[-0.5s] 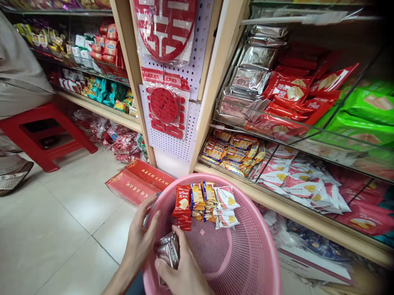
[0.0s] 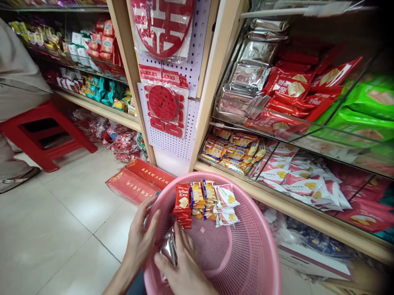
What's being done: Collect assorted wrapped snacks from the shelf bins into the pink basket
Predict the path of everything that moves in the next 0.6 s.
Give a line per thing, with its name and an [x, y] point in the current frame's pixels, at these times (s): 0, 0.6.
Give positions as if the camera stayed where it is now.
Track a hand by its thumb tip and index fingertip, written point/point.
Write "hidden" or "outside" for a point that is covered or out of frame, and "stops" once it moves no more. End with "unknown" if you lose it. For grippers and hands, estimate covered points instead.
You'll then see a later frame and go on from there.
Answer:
right hand: [159, 257]/[177, 224] [166, 262]/[180, 239]

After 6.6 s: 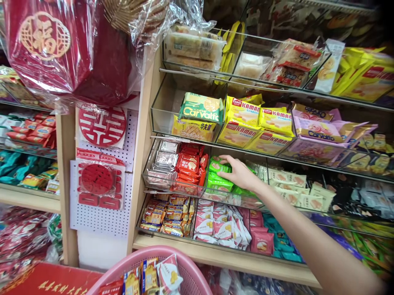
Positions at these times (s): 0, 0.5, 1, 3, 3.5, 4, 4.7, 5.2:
green wafer packet: [220, 166] [222, 165] [204, 220] hidden hidden hidden hidden hidden
green wafer packet: hidden hidden hidden [222, 163] [229, 167] [226, 249] hidden hidden
right hand: [220, 172]/[218, 158] [222, 169]/[223, 154] [212, 232]/[207, 197] [220, 164]/[225, 153] [230, 171]/[237, 155] [239, 273]/[242, 227] outside outside/[189, 290]

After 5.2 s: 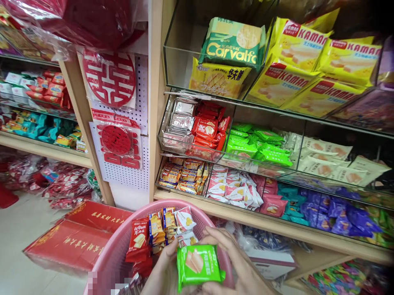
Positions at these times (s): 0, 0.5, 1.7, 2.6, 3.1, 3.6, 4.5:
stack of green wafer packets: [199, 265] [205, 279] [160, 290] [154, 282] [158, 283] [156, 285] [154, 288]
left hand: [186, 238]/[205, 235] [183, 252]/[194, 240] [71, 260]/[62, 237] [78, 261]/[75, 244] [75, 268]/[75, 256] [100, 258]/[103, 250] [101, 257]/[104, 249]
right hand: [211, 286]/[204, 231] [207, 282]/[193, 240] outside/[160, 257] outside/[161, 249] outside/[163, 270] outside/[156, 280] outside/[163, 271]

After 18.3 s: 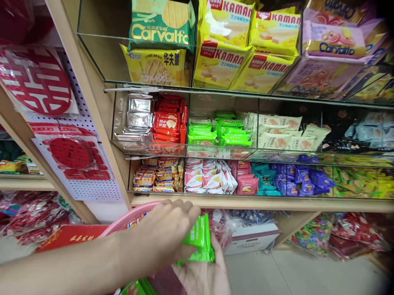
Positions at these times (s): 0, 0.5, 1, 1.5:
bunch of green wafer packets: [198, 240] [204, 254] [191, 244] [186, 244]
left hand: [190, 250]/[194, 220] [189, 255]/[202, 241] [194, 260]/[200, 232] [187, 248]/[192, 226]
right hand: [208, 231]/[191, 228] [207, 235]/[198, 233] [208, 233]/[189, 225] [202, 234]/[188, 228]

